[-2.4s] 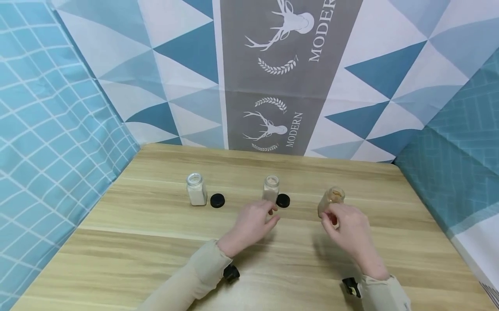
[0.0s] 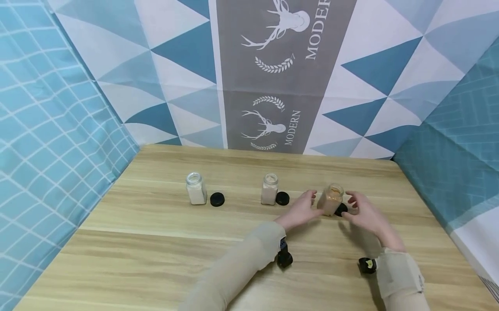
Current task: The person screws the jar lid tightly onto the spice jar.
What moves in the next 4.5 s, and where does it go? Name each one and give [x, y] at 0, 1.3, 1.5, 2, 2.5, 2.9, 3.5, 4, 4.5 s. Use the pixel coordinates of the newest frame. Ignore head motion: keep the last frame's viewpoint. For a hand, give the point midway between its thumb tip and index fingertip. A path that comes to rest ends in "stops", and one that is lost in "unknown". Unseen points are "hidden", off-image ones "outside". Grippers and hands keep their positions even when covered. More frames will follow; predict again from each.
black round jar lid: [341, 210] [342, 208] [342, 207] [343, 206] [345, 201] [348, 197] [346, 190] [343, 187] [339, 187]
right hand: [342, 203] [336, 209] [337, 209] [340, 206] [342, 198] [346, 193] [347, 187] [342, 186] [338, 186]

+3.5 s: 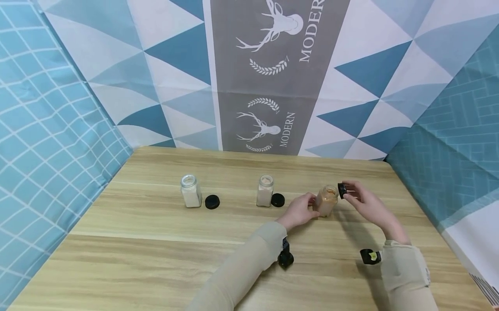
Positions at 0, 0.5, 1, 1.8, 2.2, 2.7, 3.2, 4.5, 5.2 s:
black round jar lid: [342, 190] [339, 188] [334, 187] [331, 190] stops
right hand: [342, 188] [337, 187] [333, 187] [328, 190] stops

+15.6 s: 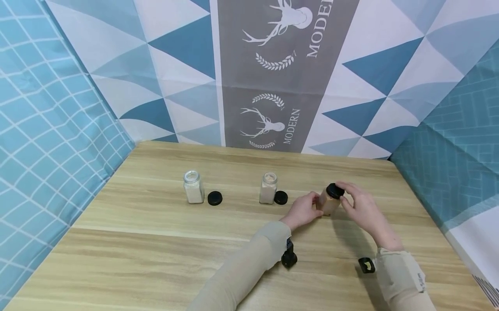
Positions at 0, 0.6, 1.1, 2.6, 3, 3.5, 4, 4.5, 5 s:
left hand: [320, 205] [316, 206] [303, 210] [256, 199] [259, 191] stops
right hand: [336, 191] [336, 188] [327, 193] [283, 197] [278, 195] stops

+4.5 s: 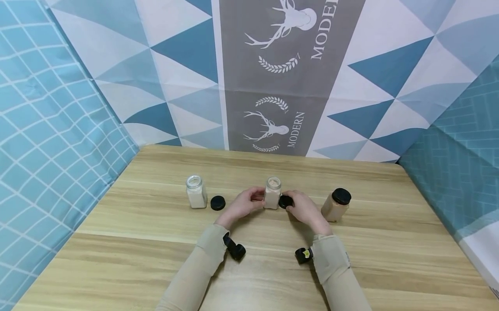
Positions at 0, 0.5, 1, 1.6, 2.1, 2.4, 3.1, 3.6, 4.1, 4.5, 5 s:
black round jar lid: [285, 202] [286, 202] [288, 200] [288, 195] [288, 191] [289, 188] [289, 183] [290, 181] [285, 179] [282, 178] [278, 179]
right hand: [281, 201] [282, 199] [285, 199] [286, 195] [286, 190] [287, 187] [288, 183] [287, 180] [284, 179] [281, 178] [276, 179]

